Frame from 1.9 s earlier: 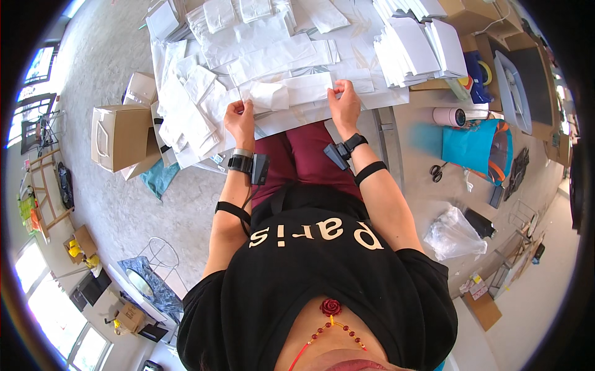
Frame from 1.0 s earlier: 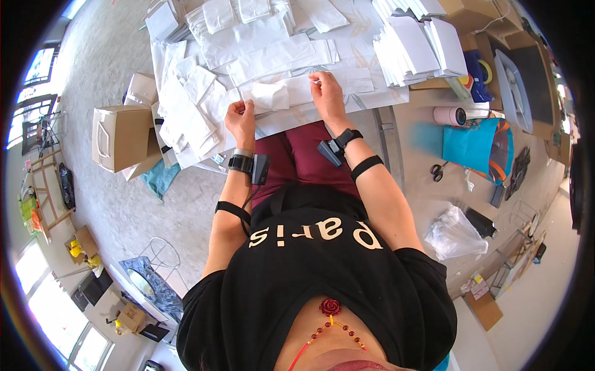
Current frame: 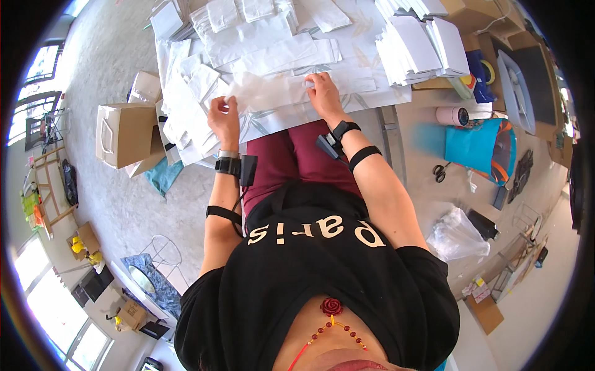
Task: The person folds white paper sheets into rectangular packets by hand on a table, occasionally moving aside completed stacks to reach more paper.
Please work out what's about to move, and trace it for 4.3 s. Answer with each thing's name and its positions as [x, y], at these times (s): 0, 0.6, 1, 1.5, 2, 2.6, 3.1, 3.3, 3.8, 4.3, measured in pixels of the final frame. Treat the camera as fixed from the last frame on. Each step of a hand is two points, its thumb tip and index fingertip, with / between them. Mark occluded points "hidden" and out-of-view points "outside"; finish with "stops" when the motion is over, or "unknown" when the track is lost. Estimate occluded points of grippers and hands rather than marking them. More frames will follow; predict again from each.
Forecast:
white paper strip: [279, 91] [287, 90] [277, 91] [282, 90] [282, 90] [280, 93] [259, 97] stops
white paper strip: [355, 81] [355, 81] [355, 81] [355, 80] [352, 79] [331, 75] [318, 78] [316, 85] stops
left hand: [233, 97]/[227, 100] [281, 106]/[276, 86] [307, 111]/[304, 89] [324, 91]/[323, 76] [332, 93]/[329, 75] [331, 91]/[329, 75] [303, 78]/[303, 82] [296, 86]/[295, 86] [291, 89]/[289, 90] [290, 89]/[287, 91]
right hand: [310, 88]/[307, 78] [309, 90]/[306, 78] [311, 87]/[309, 76] [369, 84]/[379, 79] [367, 79]/[371, 78] [339, 80]/[346, 71] [309, 93]/[312, 83] [331, 92]/[333, 84] [339, 82]/[339, 75] [330, 82]/[328, 76]

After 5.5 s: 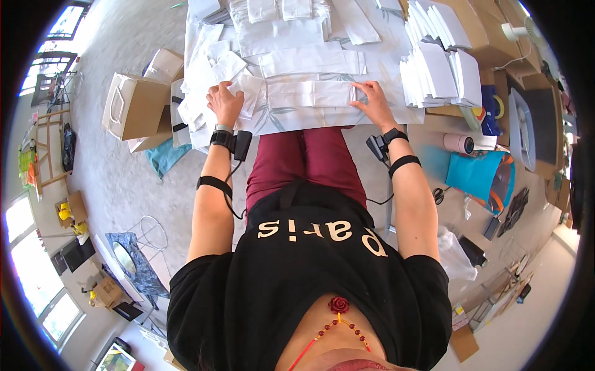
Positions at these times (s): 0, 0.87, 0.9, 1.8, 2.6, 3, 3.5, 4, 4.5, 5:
white paper strip: [247, 93] [248, 92] [248, 92] [269, 81] [346, 92] [347, 93] stops
left hand: [238, 93]/[229, 84] [237, 105]/[237, 95] [238, 107]/[239, 96] [265, 82]/[258, 68] [300, 117]/[298, 107] [310, 117]/[312, 106] [312, 115]/[308, 98] [311, 108]/[305, 93] [329, 119]/[319, 90] [330, 123]/[320, 92]
right hand: [352, 104]/[353, 84] [307, 109]/[310, 83] [306, 110]/[308, 84] [285, 78]/[291, 72] [382, 92]/[382, 94] [385, 96]/[384, 101] [386, 98]/[386, 102] stops

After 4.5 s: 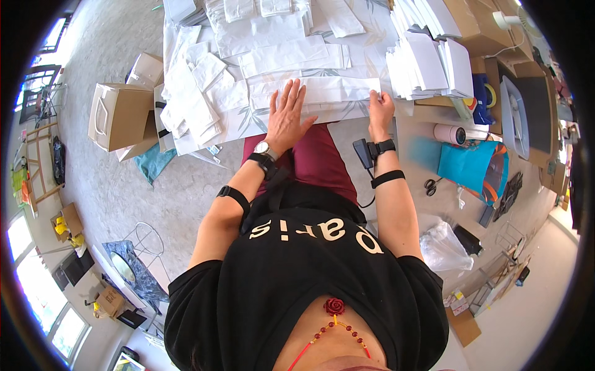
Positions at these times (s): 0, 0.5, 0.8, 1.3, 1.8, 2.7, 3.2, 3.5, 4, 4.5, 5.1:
white paper strip: [262, 94] [262, 94] [262, 94] [262, 94] [262, 94] [274, 91] [284, 88] [286, 88] [295, 90] [308, 89] [316, 90]
white paper strip: [336, 89] [336, 89] [336, 88] [337, 89] [363, 90] stops
right hand: [372, 91]/[373, 94] [373, 90]/[376, 93] [373, 90]/[378, 92] [374, 91]/[378, 92] [328, 90]/[325, 81] [299, 101]/[298, 82] [297, 102]/[295, 83] [297, 102]/[295, 82] [298, 102]/[295, 82] [299, 107]/[305, 81] [336, 88]/[341, 77]

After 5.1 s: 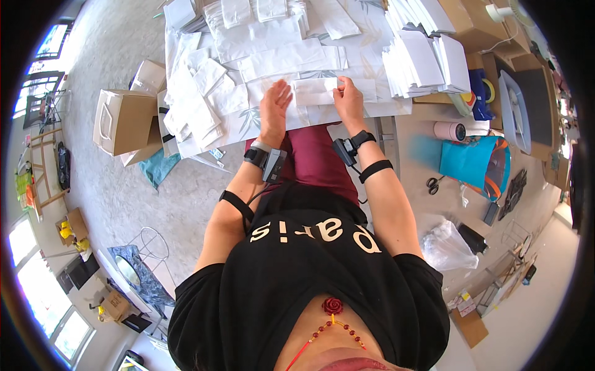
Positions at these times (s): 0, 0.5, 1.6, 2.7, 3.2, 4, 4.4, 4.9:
white paper strip: [281, 58] [281, 58] [281, 58] [307, 48] [271, 61] [229, 70] [268, 74] [274, 92]
left hand: [271, 85]/[283, 80] [314, 113]/[305, 84] [313, 119]/[305, 89] [305, 59]/[304, 56] [274, 47]/[274, 46] [220, 78]/[223, 80] [261, 88]/[259, 85] [269, 99]/[270, 94]
right hand: [334, 89]/[339, 78] [335, 89]/[339, 77] [310, 110]/[316, 85] [307, 116]/[316, 87] [305, 116]/[314, 87] [307, 110]/[316, 85] [296, 86]/[296, 78] [278, 97]/[279, 88]

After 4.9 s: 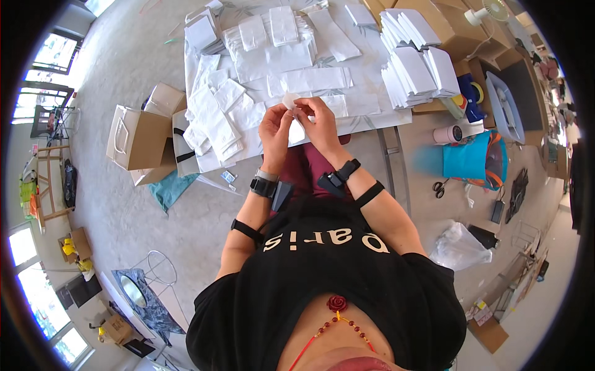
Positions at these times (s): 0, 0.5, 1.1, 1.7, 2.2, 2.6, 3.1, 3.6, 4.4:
white paper strip: [292, 107] [289, 107] [290, 107] [297, 109] [298, 108] [299, 100] [301, 99] [296, 102] [292, 107]
left hand: [289, 112]/[289, 107] [284, 111]/[285, 107] [288, 111]/[286, 107] [288, 109]/[286, 106] [290, 111]/[289, 108] [298, 110]/[293, 102] [297, 111]/[294, 101] [288, 112]/[283, 97] [275, 108]/[265, 98]
right hand: [296, 110]/[297, 102] [295, 111]/[297, 101] [295, 110]/[297, 103] [307, 106]/[308, 101] [312, 107]/[312, 105] [306, 110]/[308, 106] [305, 109]/[304, 104] [303, 94]/[302, 87] [302, 96]/[304, 93]

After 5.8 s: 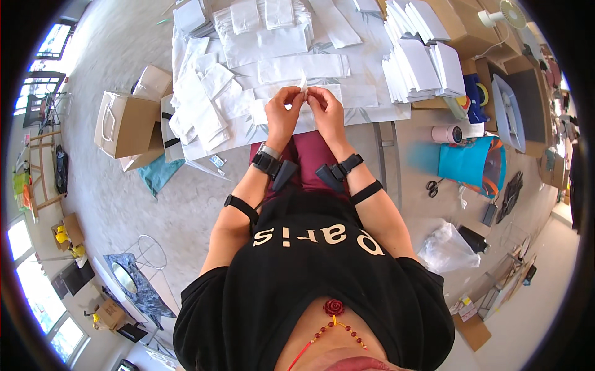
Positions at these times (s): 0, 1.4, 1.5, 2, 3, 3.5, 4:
white paper strip: [303, 95] [307, 98] [308, 99] [293, 106] [298, 100] stops
left hand: [301, 94]/[300, 90] [303, 94]/[302, 93] [300, 94]/[300, 93] [250, 119]/[250, 119] [262, 103]/[251, 99] stops
right hand: [310, 98]/[309, 89] [317, 95]/[317, 91] [320, 94]/[319, 92] [336, 104]/[334, 104] [339, 103]/[342, 104] stops

